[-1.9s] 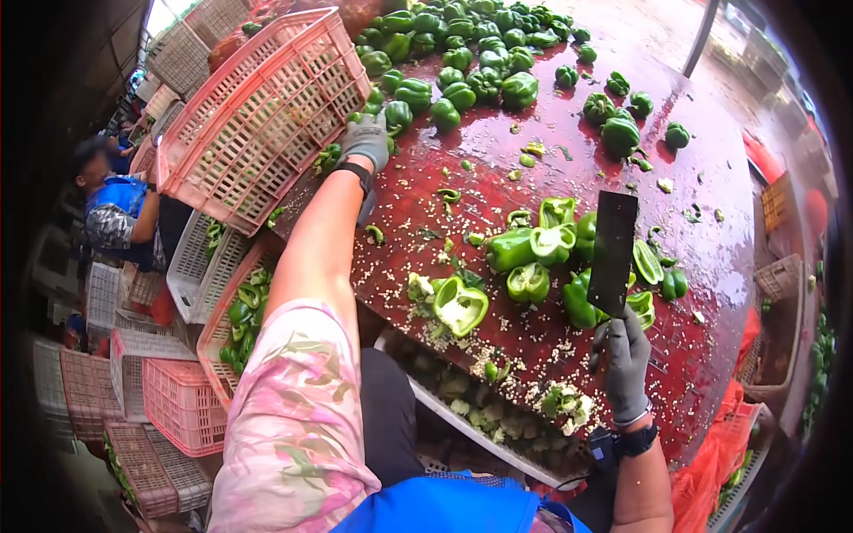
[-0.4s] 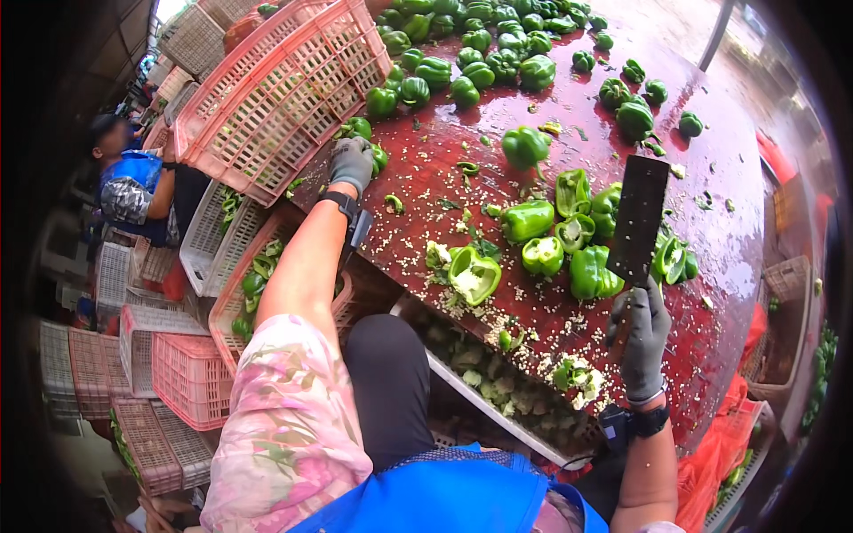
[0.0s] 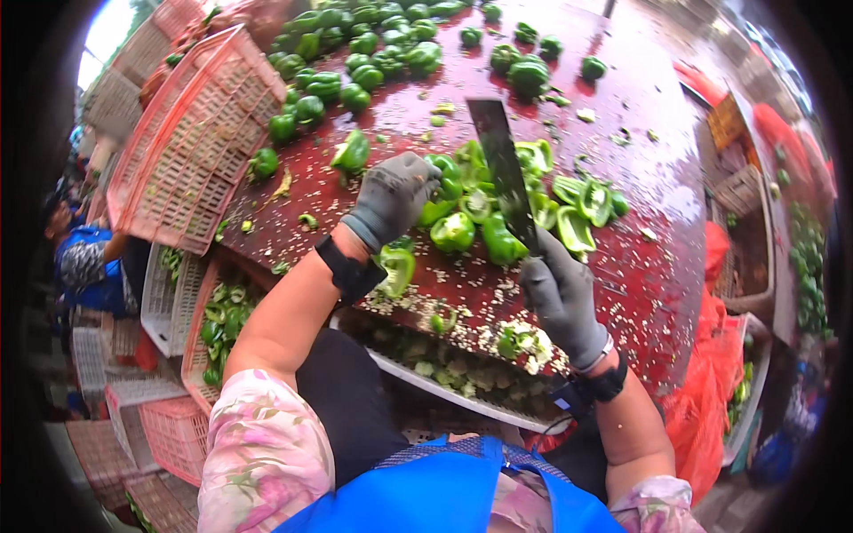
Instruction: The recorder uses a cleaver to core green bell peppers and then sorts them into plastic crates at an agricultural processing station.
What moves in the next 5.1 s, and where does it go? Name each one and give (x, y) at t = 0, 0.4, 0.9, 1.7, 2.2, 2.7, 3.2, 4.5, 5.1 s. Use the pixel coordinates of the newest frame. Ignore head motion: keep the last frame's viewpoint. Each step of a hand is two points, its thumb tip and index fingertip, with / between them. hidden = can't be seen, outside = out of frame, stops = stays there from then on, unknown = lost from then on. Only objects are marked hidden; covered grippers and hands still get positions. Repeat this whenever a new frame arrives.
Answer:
cleaver with wooden handle: (510, 191) (536, 212) (555, 191) (504, 185) (513, 175) (556, 203) (548, 205) (541, 196) (604, 152)
green bell pepper: (441, 176) (486, 208) hidden hidden hidden hidden hidden hidden hidden
green bell pepper: (264, 163) (264, 163) (263, 163) (503, 175) (498, 170) (476, 183) hidden hidden hidden
green bell pepper: (309, 109) (309, 109) (309, 109) (309, 109) (309, 109) (309, 109) (370, 121) hidden hidden
green bell pepper: hidden hidden hidden hidden hidden hidden hidden (289, 111) (454, 123)
left hand: (433, 184)/(432, 177) (493, 213)/(494, 205) (263, 156)/(254, 151) (480, 186)/(486, 179) (485, 185)/(488, 179) (457, 174)/(453, 169) (365, 101)/(348, 100) (313, 112)/(315, 94) (444, 131)/(438, 109)
right hand: (531, 262)/(528, 224) (551, 236)/(536, 241) (569, 245)/(554, 228) (525, 260)/(527, 220) (536, 256)/(538, 214) (572, 241)/(558, 242) (561, 254)/(553, 231) (557, 248)/(546, 230) (600, 244)/(589, 202)

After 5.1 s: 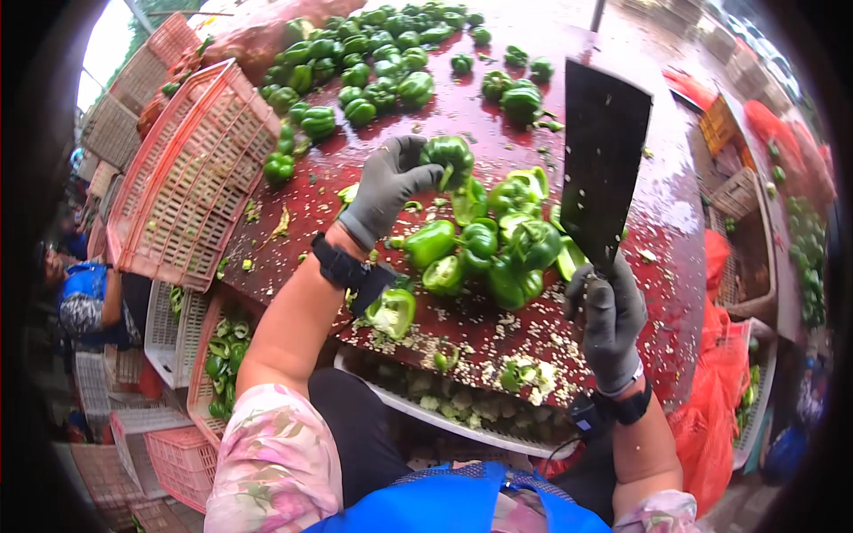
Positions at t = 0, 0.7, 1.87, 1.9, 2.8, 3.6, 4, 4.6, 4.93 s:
cleaver with wooden handle: (600, 187) (560, 233) (533, 219) (533, 222) (555, 235) (544, 191) (554, 231) (555, 226) (532, 215)
green bell pepper: (448, 160) (488, 210) hidden hidden hidden hidden hidden hidden hidden
green bell pepper: (279, 167) (279, 167) (507, 213) (504, 215) hidden hidden hidden hidden hidden
green bell pepper: (317, 123) (317, 123) (317, 123) (317, 123) (324, 122) (535, 234) (422, 261) hidden hidden
green bell pepper: (360, 112) (360, 112) (360, 112) (360, 112) (360, 112) (360, 112) (360, 112) (439, 127) (513, 190)
left hand: (438, 169)/(431, 146) (482, 213)/(474, 178) (511, 222)/(503, 197) (509, 226)/(500, 199) (339, 131)/(318, 115) (532, 261)/(525, 193) (384, 113)/(364, 95) (434, 130)/(425, 118) (509, 198)/(501, 181)
right hand: (598, 283)/(586, 239) (581, 265)/(567, 263) (550, 283)/(543, 256) (554, 280)/(543, 264) (570, 283)/(556, 275) (565, 265)/(549, 261) (573, 283)/(555, 273) (569, 286)/(564, 260) (557, 282)/(554, 248)

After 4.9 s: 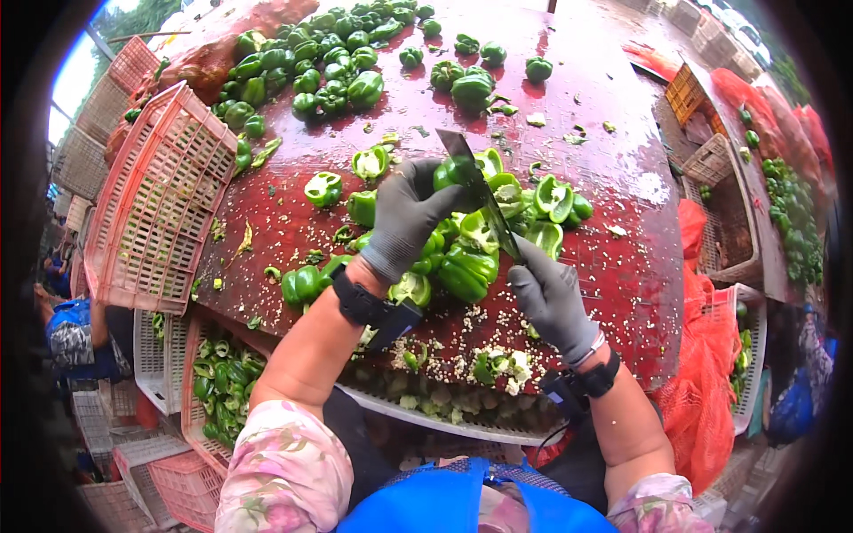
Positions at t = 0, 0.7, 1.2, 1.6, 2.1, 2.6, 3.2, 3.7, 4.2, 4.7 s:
cleaver with wooden handle: (485, 204) (501, 238) (515, 229) (502, 220) (549, 179) (520, 229) (520, 235) (503, 221) (479, 216) (516, 221)
large green bell pepper: (365, 89) (368, 85) (389, 121) (399, 152) (483, 186) (456, 206) hidden hidden hidden hidden
green bell pepper: hidden hidden hidden hidden hidden (332, 93) (336, 95) (409, 149) (457, 211) (460, 234)
green bell pepper: hidden hidden hidden hidden hidden (306, 101) (312, 103) (358, 131) (385, 136) (385, 136)
left hand: (460, 189)/(452, 173) (384, 89)/(360, 72) (393, 141)/(384, 105) (407, 175)/(399, 131) (482, 214)/(467, 156) (443, 197)/(440, 165) (345, 101)/(334, 81) (408, 168)/(405, 129) (472, 220)/(453, 189) (454, 232)/(451, 196)
right hand: (517, 271)/(512, 235) (528, 291)/(514, 279) (541, 282)/(526, 267) (529, 278)/(516, 255) (561, 264)/(545, 225) (546, 263)/(526, 261) (540, 280)/(528, 285) (525, 278)/(516, 255) (507, 279)/(506, 243) (539, 251)/(521, 241)

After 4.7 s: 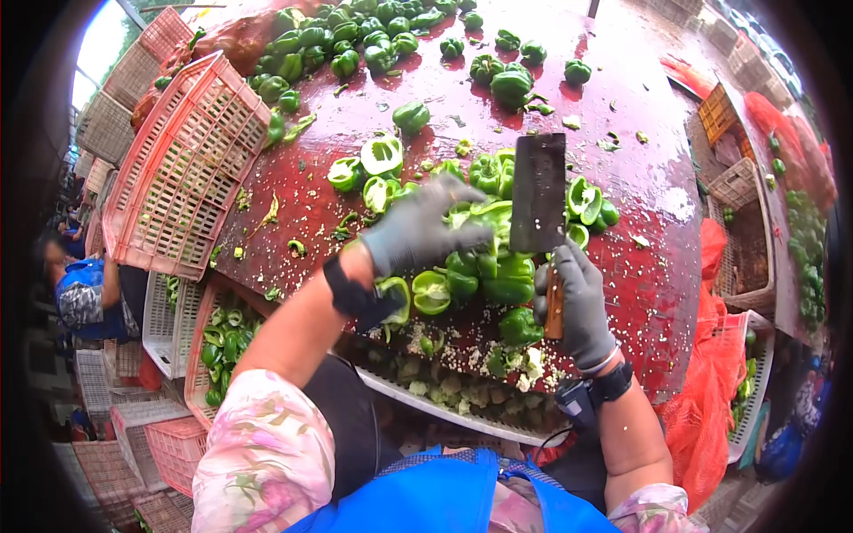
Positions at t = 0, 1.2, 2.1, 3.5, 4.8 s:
cleaver with wooden handle: (540, 217) (521, 202) (565, 220) (580, 194) (591, 225)
green bell pepper: (411, 117) (478, 190) (492, 211) hidden hidden
large dark green bell pepper: (510, 88) (510, 88) (510, 88) (533, 166) hidden
left hand: (478, 223)/(477, 187) (479, 198)/(471, 187) (508, 176)/(497, 177) (541, 163)/(524, 153) (490, 66)/(467, 68)
right hand: (561, 249)/(543, 238) (543, 261)/(533, 235) (587, 257)/(565, 247) (589, 258)/(588, 221) (609, 267)/(591, 259)

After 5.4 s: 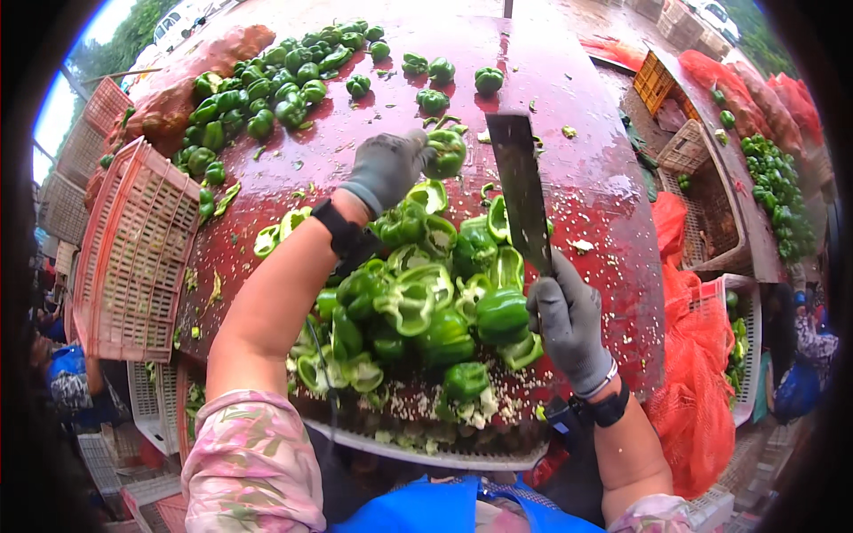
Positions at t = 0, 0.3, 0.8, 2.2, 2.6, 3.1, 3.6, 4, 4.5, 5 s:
cleaver with wooden handle: (525, 209) (474, 240) (604, 292) (590, 349) stops
green bell pepper: (444, 151) (440, 263) hidden hidden hidden hidden hidden hidden hidden hidden
green pepper piece with pale core: hidden hidden hidden (483, 444) (438, 424) (351, 426) (362, 433) (348, 439) hidden hidden
left hand: (429, 152)/(420, 147) (434, 237)/(421, 236) (385, 331)/(396, 329) (473, 455)/(473, 441) (434, 420)/(428, 405) (341, 430)/(342, 408) (356, 440)/(354, 412) (322, 417)/(339, 426) (301, 404)/(304, 399) (333, 374)/(330, 374)
right hand: (545, 280)/(537, 244) (508, 293)/(493, 278) (594, 334)/(596, 312) (466, 438)/(469, 419) (434, 420)/(427, 409) (373, 442)/(370, 413) (378, 454)/(380, 439) (370, 453)/(366, 443) (289, 444)/(273, 416) (394, 438)/(371, 418)

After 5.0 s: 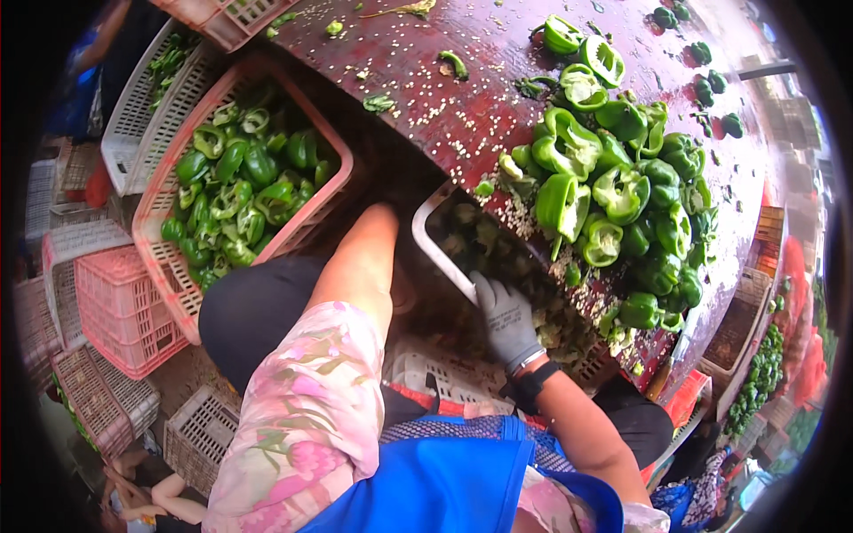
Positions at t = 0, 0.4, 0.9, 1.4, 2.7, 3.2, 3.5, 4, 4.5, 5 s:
green pepper piece with pale core: hidden hidden (525, 328) (531, 346) (563, 350) (553, 340) hidden hidden hidden hidden
green pepper half: (640, 310) (640, 310) (640, 310) (640, 310) (640, 310) (640, 310) (640, 310) (611, 328) (602, 354) (586, 342)
left hand: (399, 188)/(391, 185) (384, 216)/(374, 208) (497, 332)/(522, 286) (535, 335)/(556, 322) (562, 355)/(561, 342) (501, 266)/(488, 238) (504, 276)/(503, 251) (613, 340)/(609, 290) (584, 359)/(617, 330) (568, 358)/(603, 318)
right hand: (481, 310)/(476, 275) (478, 304)/(479, 271) (539, 321)/(526, 289) (569, 318)/(554, 312) (548, 358)/(548, 343) (544, 363)/(565, 279) (560, 319)/(638, 278) (610, 339)/(654, 319) (602, 369)/(609, 329) (608, 328)/(594, 323)

